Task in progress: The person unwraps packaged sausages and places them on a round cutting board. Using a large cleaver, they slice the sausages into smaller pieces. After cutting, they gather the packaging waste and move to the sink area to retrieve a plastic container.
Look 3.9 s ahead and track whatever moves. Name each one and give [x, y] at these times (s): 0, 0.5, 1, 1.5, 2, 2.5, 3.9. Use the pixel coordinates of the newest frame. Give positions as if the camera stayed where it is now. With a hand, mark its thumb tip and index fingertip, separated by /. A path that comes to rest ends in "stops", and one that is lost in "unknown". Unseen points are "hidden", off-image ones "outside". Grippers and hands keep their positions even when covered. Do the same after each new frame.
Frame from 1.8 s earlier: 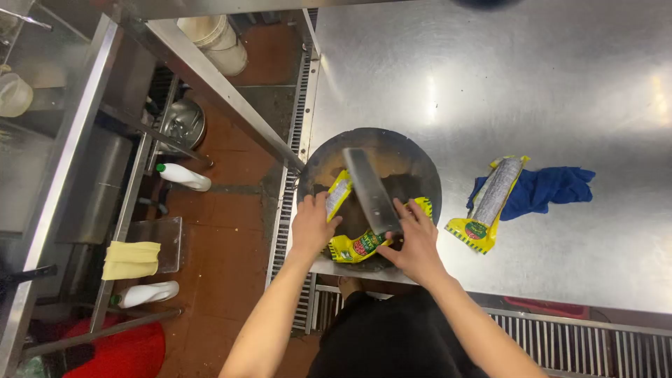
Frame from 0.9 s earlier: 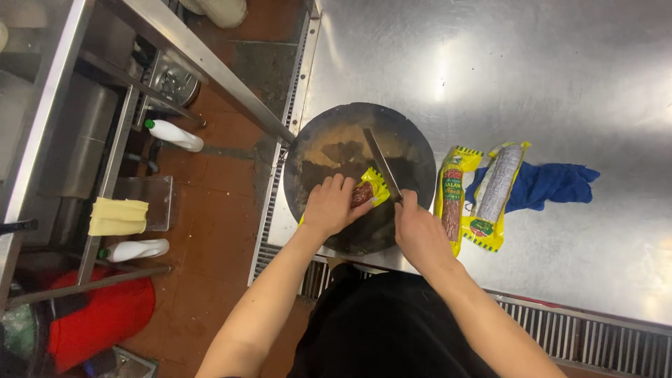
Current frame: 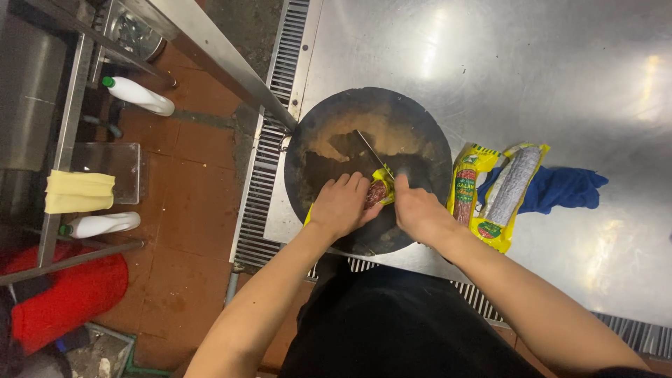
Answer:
cleaver with wooden handle: [378, 160] [425, 139] [401, 140] [400, 151] stops
red salami sausage: [368, 196] [363, 198] [355, 217] [384, 240] [378, 206] [395, 193] [356, 151]
yellow salami wrapper: [375, 191] [380, 196] [376, 218] [405, 247] [407, 255] [411, 235] [578, 234]
left hand: [380, 208]/[363, 190] [378, 215]/[361, 188] [373, 234]/[364, 207] [423, 273]/[381, 255] [431, 252]/[398, 259] [419, 217]/[399, 207] [383, 167]/[344, 148]
right hand: [398, 204]/[402, 193] [420, 188]/[430, 184] [406, 193]/[404, 186] [409, 191]/[403, 219] [418, 198]/[400, 228] [434, 222]/[410, 245] [592, 244]/[604, 255]

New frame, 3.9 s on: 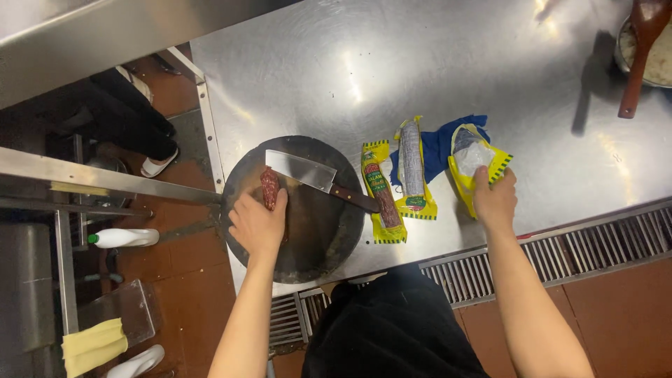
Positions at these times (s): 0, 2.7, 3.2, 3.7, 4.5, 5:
cleaver with wooden handle: [311, 175] [311, 175] [311, 175] [326, 194] [282, 229] [279, 219]
red salami sausage: [270, 191] hidden [290, 209] [290, 209] [286, 197] [285, 196]
left hand: [284, 192]/[251, 193] outside outside [244, 249]/[235, 252] [280, 190]/[287, 191] [277, 187]/[283, 193]

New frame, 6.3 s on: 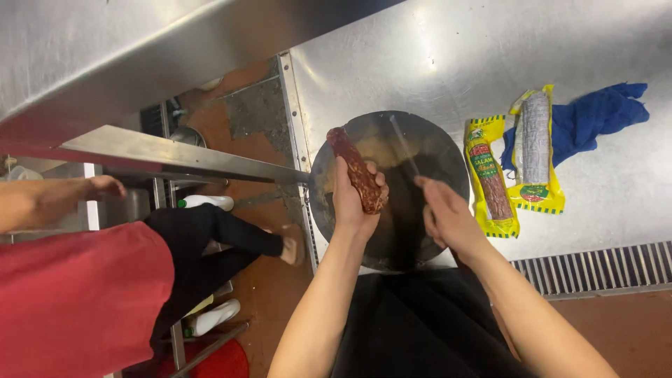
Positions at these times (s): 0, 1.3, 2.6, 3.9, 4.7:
cleaver with wooden handle: [407, 155] [363, 175] [367, 160] [383, 158] [353, 173]
red salami sausage: [355, 171] [342, 158] [352, 176] [352, 191] [374, 203]
left hand: [342, 161]/[356, 152] [332, 156]/[343, 158] [323, 135]/[329, 145] [323, 148]/[335, 137] [357, 146]/[354, 148]
right hand: [432, 182]/[419, 180] [392, 209]/[384, 190] [393, 190]/[389, 177] [427, 195]/[401, 225] [385, 204]/[382, 205]

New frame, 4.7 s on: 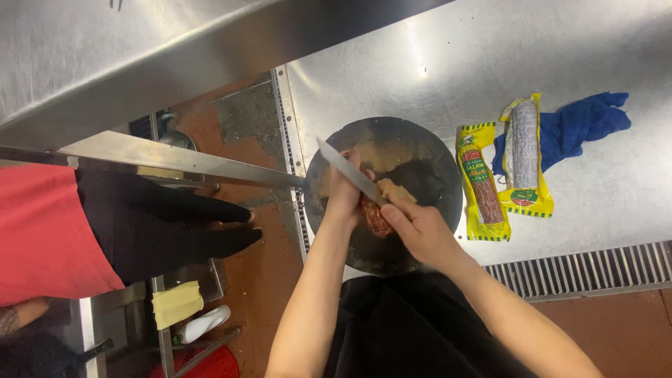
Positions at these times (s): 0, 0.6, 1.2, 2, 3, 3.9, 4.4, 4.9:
cleaver with wooden handle: [354, 174] [389, 175] [383, 148] [458, 98] [410, 152] [432, 69] [467, 112] [385, 156]
red salami sausage: [371, 205] [360, 191] [371, 192] [398, 170] [389, 181] [388, 198] [331, 188] [368, 203]
translucent tan sausage casing: [396, 193] [396, 150] [413, 171] [479, 135] [441, 181] [453, 121] [502, 95] [438, 155]
left hand: [355, 148]/[351, 150] [313, 147]/[351, 154] [345, 139]/[358, 138] [405, 204]/[398, 200] [410, 217]/[400, 203] [380, 242]/[378, 232] [349, 220]/[335, 213] [371, 241]/[368, 222]
right hand: [385, 205]/[381, 206] [430, 197]/[428, 260] [400, 180]/[390, 205] [473, 134]/[455, 180] [435, 181]/[429, 240] [456, 110]/[468, 86] [489, 130]/[466, 178] [414, 174]/[394, 185]

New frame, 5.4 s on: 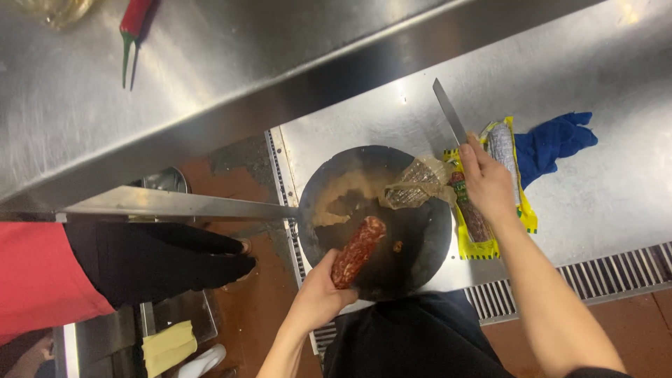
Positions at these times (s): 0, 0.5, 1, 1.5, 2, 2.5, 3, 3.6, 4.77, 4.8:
cleaver with wooden handle: [453, 118] [400, 174] [508, 158] [581, 227] [560, 216] [422, 261] [469, 229] [418, 203] [397, 185] [395, 176]
red salami sausage: [358, 252] [330, 196] [349, 202] stops
red salami sausage: [469, 210] [469, 210] [469, 210] [495, 218] [461, 196] [363, 221] [381, 222] [402, 223] [393, 218] [392, 213]
yellow salami wrapper: [469, 210] [469, 210] [469, 210] [580, 215] hidden [416, 206] [453, 213] [433, 217] [384, 203] [382, 200]
translucent tan sausage casing: [420, 183] [426, 172] [453, 170] stops
left hand: [353, 288]/[348, 265] [339, 216]/[318, 208] [407, 223]/[392, 203] [477, 224]/[486, 221] [443, 218]/[429, 181] [368, 227]/[342, 211] [378, 223]/[371, 205] [416, 237]/[391, 210] [402, 237]/[389, 212] [403, 237]/[388, 212]
right hand: [455, 149]/[458, 137] [412, 196]/[424, 181] [516, 170]/[526, 169] [562, 253]/[564, 244] [550, 251]/[536, 263] [448, 281]/[457, 294] [488, 257]/[490, 267] [438, 242]/[440, 236] [423, 228]/[423, 219] [423, 226]/[424, 218]

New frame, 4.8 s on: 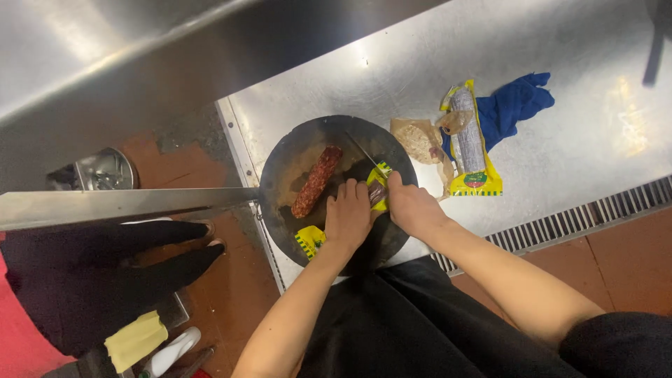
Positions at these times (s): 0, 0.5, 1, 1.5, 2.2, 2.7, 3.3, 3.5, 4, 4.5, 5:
cleaver with wooden handle: [368, 158] [416, 161] [377, 204] [378, 169] [381, 180] [398, 147] [525, 179] [590, 197] [631, 201] [668, 195] [561, 189]
red salami sausage: [368, 200] [372, 213] [379, 225] [379, 228] [377, 216] [397, 240] [458, 209] [497, 200] [526, 185] [538, 177] [474, 176]
yellow salami wrapper: [362, 203] [375, 212] [381, 222] [384, 221] [388, 210] [389, 199] [438, 171] [421, 141] [453, 162] [438, 132] [418, 127]
translucent tan sausage casing: [420, 142] [420, 142] [420, 142] [420, 142] [420, 142] [420, 142] [420, 142] [420, 142] [430, 140] [463, 130] [463, 130]
left hand: [379, 219]/[362, 195] [380, 228]/[369, 197] [381, 222]/[376, 213] [388, 225]/[377, 215] [377, 193]/[368, 186] [379, 196]/[380, 192] [395, 147]/[383, 146] [385, 114]/[368, 117] [457, 172]/[434, 132] [451, 118]/[403, 94] [462, 163]/[437, 161]
right hand: [399, 208]/[399, 199] [433, 194]/[425, 204] [412, 233]/[417, 207] [412, 209]/[397, 212] [415, 225]/[419, 211] [418, 185]/[409, 188] [466, 211]/[473, 204] [519, 219]/[522, 213] [546, 222]/[545, 212] [560, 220]/[558, 204] [478, 216]/[495, 204]

